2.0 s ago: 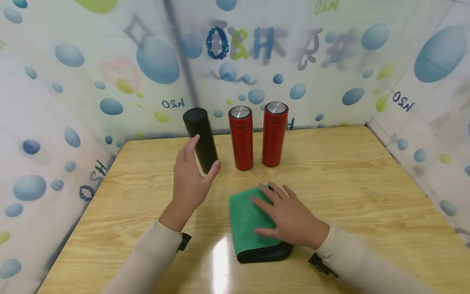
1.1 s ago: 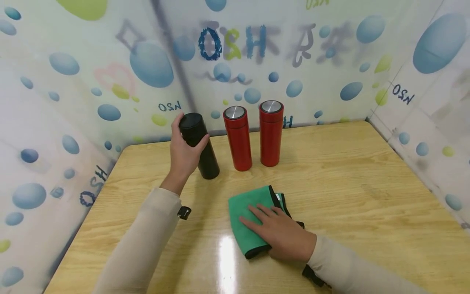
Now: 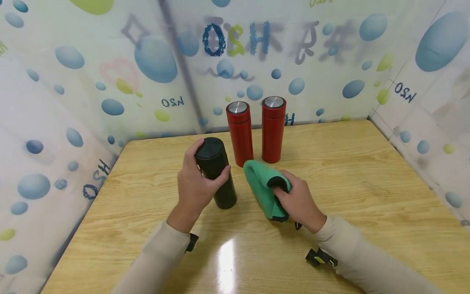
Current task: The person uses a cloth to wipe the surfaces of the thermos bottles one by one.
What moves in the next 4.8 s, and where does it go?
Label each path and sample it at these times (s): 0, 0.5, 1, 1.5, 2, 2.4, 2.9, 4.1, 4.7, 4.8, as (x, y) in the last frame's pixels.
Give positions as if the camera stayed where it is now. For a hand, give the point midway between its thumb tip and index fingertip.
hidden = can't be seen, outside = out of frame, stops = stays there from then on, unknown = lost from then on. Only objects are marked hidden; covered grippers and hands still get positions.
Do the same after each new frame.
black thermos bottle: (219, 175) (241, 181) stops
green cloth with black trim: (267, 189) (269, 184) (269, 193) (269, 195) (270, 198) (269, 197) (272, 195) stops
left hand: (211, 154) (237, 164) (240, 165) (240, 166) (240, 167) stops
right hand: (266, 182) (263, 186) (262, 196) (262, 197) (261, 198) (259, 196) (263, 193) (261, 182) stops

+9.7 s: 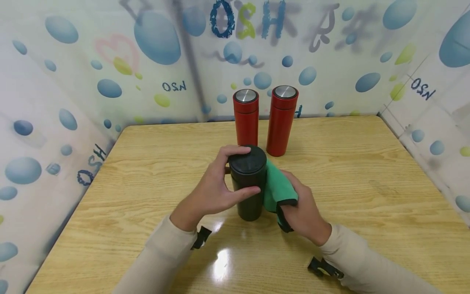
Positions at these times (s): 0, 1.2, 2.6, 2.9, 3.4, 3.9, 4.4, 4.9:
left hand: (249, 170) (250, 169) (251, 175) (252, 177) (251, 175) (256, 178) (254, 177) (249, 176)

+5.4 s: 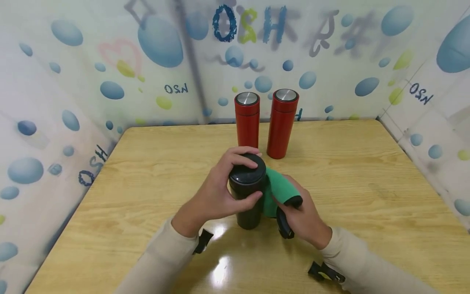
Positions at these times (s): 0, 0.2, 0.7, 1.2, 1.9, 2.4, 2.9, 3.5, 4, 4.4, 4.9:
black thermos bottle: (248, 191) (248, 191) (252, 193) (225, 184) (214, 192) (214, 194) (241, 191) (236, 179) (227, 172) stops
green cloth with black trim: (281, 194) (276, 198) (282, 193) (282, 181) (278, 189) (274, 190) (287, 188) (275, 197) (262, 212) (265, 210) (264, 208)
left hand: (253, 181) (253, 179) (257, 179) (247, 175) (241, 182) (241, 184) (255, 179) (238, 154) (223, 157) (230, 163) (228, 159)
right hand: (265, 185) (263, 186) (267, 181) (281, 176) (268, 186) (267, 188) (272, 184) (264, 187) (263, 193) stops

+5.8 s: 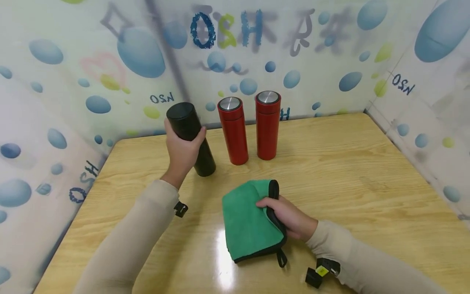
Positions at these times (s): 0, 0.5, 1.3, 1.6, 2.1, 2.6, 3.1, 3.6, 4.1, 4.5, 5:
green cloth with black trim: (253, 220) (252, 223) (254, 218) (257, 212) (268, 188) (275, 191) (271, 195) stops
red thermos bottle with silver top: (234, 131) (234, 131) (234, 131) (236, 132) (231, 154) (242, 189) (239, 190) stops
left hand: (188, 120) (188, 118) (225, 112) (231, 108) (227, 131) (239, 171) (236, 175) stops
right hand: (250, 203) (249, 203) (252, 201) (256, 195) (270, 176) (265, 188) (258, 189) stops

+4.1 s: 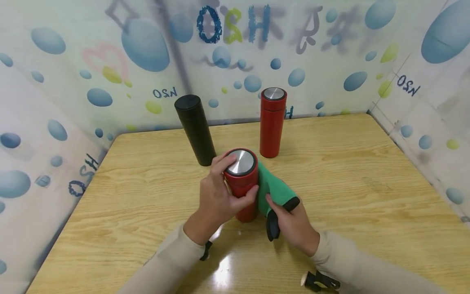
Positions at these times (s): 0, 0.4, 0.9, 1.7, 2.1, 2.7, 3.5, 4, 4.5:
left hand: (241, 171) (241, 171) (241, 173) (242, 174) (243, 175) (245, 176) (245, 178) stops

